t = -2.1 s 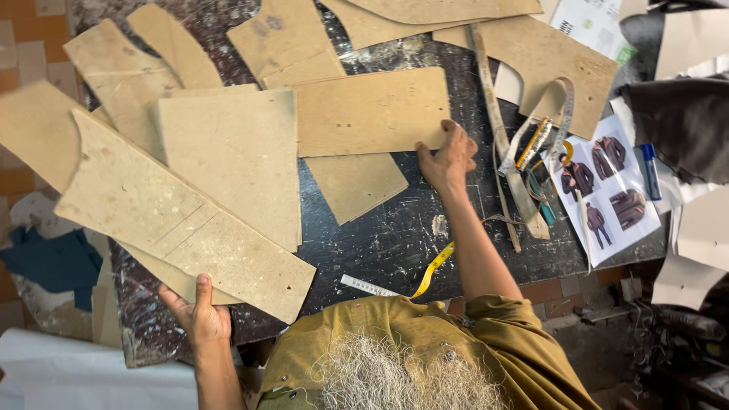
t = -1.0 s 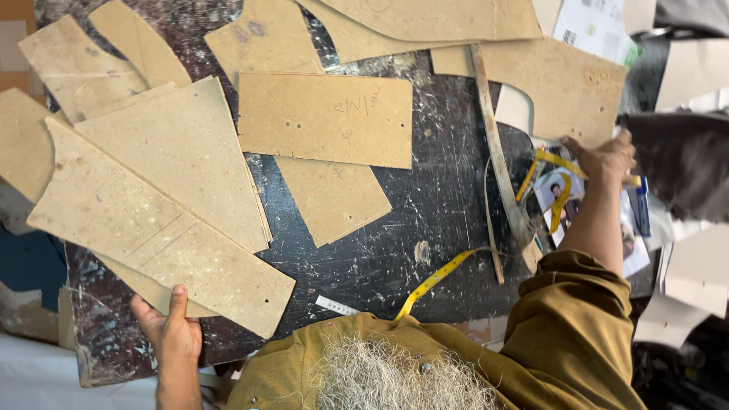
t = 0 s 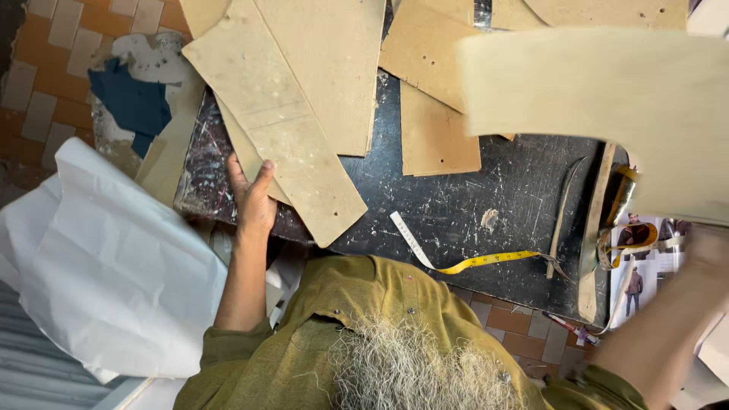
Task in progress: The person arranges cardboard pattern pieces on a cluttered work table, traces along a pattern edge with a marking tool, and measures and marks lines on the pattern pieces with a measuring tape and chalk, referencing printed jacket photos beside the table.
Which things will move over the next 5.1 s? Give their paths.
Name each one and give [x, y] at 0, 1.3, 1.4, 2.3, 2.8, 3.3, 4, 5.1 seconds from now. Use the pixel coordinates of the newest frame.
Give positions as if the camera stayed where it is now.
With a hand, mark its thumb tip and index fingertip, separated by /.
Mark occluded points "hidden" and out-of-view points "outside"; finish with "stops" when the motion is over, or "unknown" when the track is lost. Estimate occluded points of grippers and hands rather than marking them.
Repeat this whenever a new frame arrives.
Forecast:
speckled cardboard sleeve pattern with pencil lines: [273, 120] [508, 177] [539, 167] [628, 179] stops
long cardboard sleeve pattern with rounded end: [233, 131] [416, 154] [433, 162] [641, 186] [571, 158] [558, 144] [550, 167] [551, 166]
cardboard jacket panel pattern with armhole curve: hidden [580, 184] [580, 184] [511, 139] [445, 112] [443, 125] [432, 150] [432, 150]
left hand: [269, 164]/[245, 146] [422, 209]/[408, 189] [419, 205]/[405, 183] [433, 165]/[410, 131] [402, 148]/[384, 134] [436, 200]/[437, 187] [439, 213]/[439, 201] [441, 214]/[435, 209]

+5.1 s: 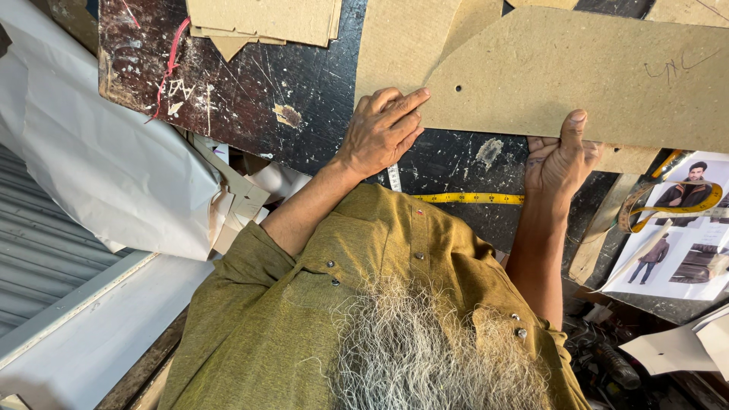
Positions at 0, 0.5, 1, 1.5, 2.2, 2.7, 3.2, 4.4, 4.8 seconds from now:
long cardboard sleeve pattern with rounded end: [592, 77] [588, 80] [589, 80] [588, 81] [596, 44] [592, 21] [585, 19] [549, 25] outside
blue and yellow utility knife: [666, 163] [666, 163] [666, 163] [666, 163] [666, 163] [666, 163] [666, 163] hidden [712, 139]
left hand: [421, 130]/[415, 124] [417, 123]/[418, 120] [419, 131]/[421, 116] [420, 128]/[427, 110] [417, 123]/[429, 114] [428, 111]/[445, 86] [440, 100]/[448, 79] [442, 64]/[463, 33] [443, 55]/[467, 23]
right hand: [579, 113]/[579, 102] [579, 114]/[573, 108] [577, 113]/[566, 111] [580, 113]/[579, 105] [611, 66]/[617, 58] [606, 26]/[618, 22] [600, 22]/[628, 27] [683, 117]/[699, 115] outside

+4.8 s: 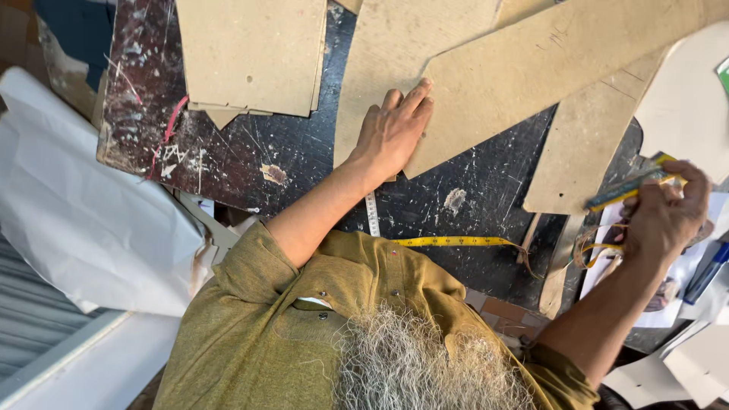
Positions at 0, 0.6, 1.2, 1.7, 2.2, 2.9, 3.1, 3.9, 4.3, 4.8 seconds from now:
speckled cardboard sleeve pattern with pencil lines: [592, 125] [592, 125] [592, 125] [592, 125] [592, 125] [592, 125] [592, 125] [592, 125] [675, 125] outside
cardboard jacket panel pattern with armhole curve: [410, 34] [410, 34] [410, 34] [410, 34] [410, 34] [410, 34] [410, 34] [416, 27] [404, 31] [356, 43]
blue and yellow utility knife: [627, 187] [463, 59] [458, 51] [457, 52] [464, 64] [496, 70] [561, 115] [577, 137] hidden hidden
left hand: [406, 125]/[423, 100] [407, 149]/[427, 101] [408, 151]/[429, 100] [409, 152]/[429, 101] [403, 142]/[410, 104] [402, 141]/[405, 105] [415, 132]/[405, 98] [387, 138]/[363, 85] [377, 116]/[340, 71] [288, 120]/[272, 88]
right hand: [645, 182]/[659, 170] [484, 54]/[460, 55] [454, 51]/[453, 46] [441, 54]/[444, 55] [442, 62]/[445, 62] [462, 66]/[462, 68] [531, 111]/[523, 132] [565, 159]/[634, 147] [656, 163]/[692, 166] outside

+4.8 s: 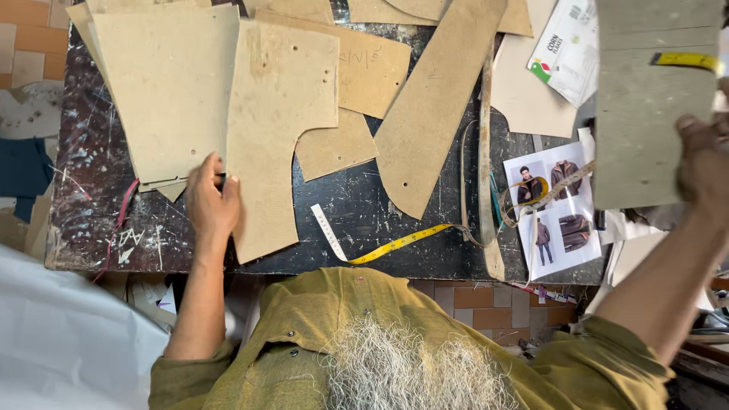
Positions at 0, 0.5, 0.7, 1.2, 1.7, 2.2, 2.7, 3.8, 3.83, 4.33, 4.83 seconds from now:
speckled cardboard sleeve pattern with pencil lines: [658, 85] [355, 163] [301, 172] [234, 116] [317, 91] [307, 90] [308, 96] [386, 128] [382, 131] [418, 122] [362, 114]
cardboard jacket panel pattern with armhole curve: [279, 102] [244, 96] [244, 96] [244, 96] [244, 96] [244, 96] [244, 96] [271, 81] [268, 81] [219, 71] [214, 85]
left hand: [237, 174]/[217, 152] [272, 140]/[269, 135] [226, 177]/[227, 171] [232, 198]/[235, 187] [261, 173]/[263, 168] [278, 161]/[264, 136] [282, 167]/[265, 144] [326, 171]/[317, 128] [325, 165]/[314, 125] [261, 116]/[231, 85] [238, 184]/[209, 162]
right hand: [661, 130]/[678, 102] [434, 214]/[434, 186] [419, 209]/[421, 186] [284, 188]/[283, 160] [352, 82]/[351, 74] [339, 77]/[339, 73] [335, 82]/[336, 78] [392, 172]/[390, 164] [388, 177]/[386, 170] [431, 173]/[432, 158] [359, 207]/[379, 217]

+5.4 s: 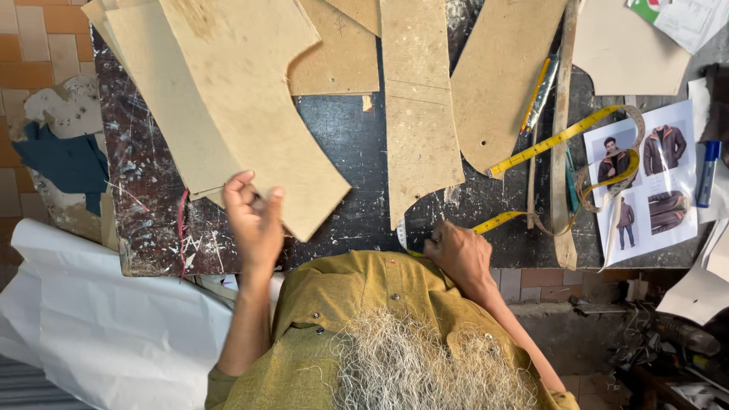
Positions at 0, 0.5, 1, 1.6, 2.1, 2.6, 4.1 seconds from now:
speckled cardboard sleeve pattern with pencil lines: [419, 97] [419, 97] [419, 97] [419, 97] [419, 97] [423, 100] [301, 137]
long cardboard sleeve pattern with rounded end: [501, 74] [501, 74] [501, 74] [501, 74] [501, 74] [518, 38] [539, 91]
cardboard jacket panel pattern with armhole curve: [245, 85] [211, 65] [209, 73] [185, 48] [163, 90] stops
stack of wide cardboard patterns: [165, 97] [165, 97] [165, 97] [237, 72] [220, 60] stops
yellow measuring tape: [547, 216] [571, 198] [613, 177] stops
left hand: [278, 191]/[250, 174] [253, 161]/[236, 142] [349, 128]/[347, 89] [255, 156]/[231, 103] [321, 106]/[301, 90] [410, 109]/[400, 118] [279, 188]/[290, 186]
right hand: [423, 246]/[435, 244] [599, 214]/[593, 206] [430, 170]/[444, 136] [408, 171]/[459, 108] [406, 166]/[460, 110] [461, 123]/[491, 103] [606, 151]/[600, 134]

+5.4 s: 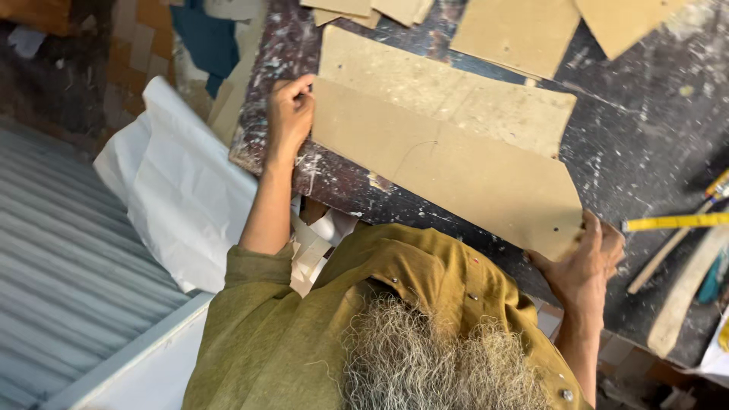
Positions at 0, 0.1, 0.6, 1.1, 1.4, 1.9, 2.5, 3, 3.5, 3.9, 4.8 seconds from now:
left hand: [308, 96]/[312, 79] [310, 95]/[314, 80] [315, 92]/[315, 82] [324, 100]/[313, 85] [323, 101]/[312, 85] [322, 97]/[312, 85] [320, 98]/[315, 87] [352, 107]/[341, 77] [448, 175]/[454, 125] [449, 169]/[453, 119] [447, 176]/[451, 126]
right hand: [526, 257]/[589, 213] [527, 260]/[587, 219] [524, 267]/[581, 227] [523, 269]/[584, 227] [523, 271]/[584, 229] [523, 268]/[583, 227] [520, 266]/[576, 215] [507, 233]/[574, 192] [683, 77]/[699, 56] outside unknown

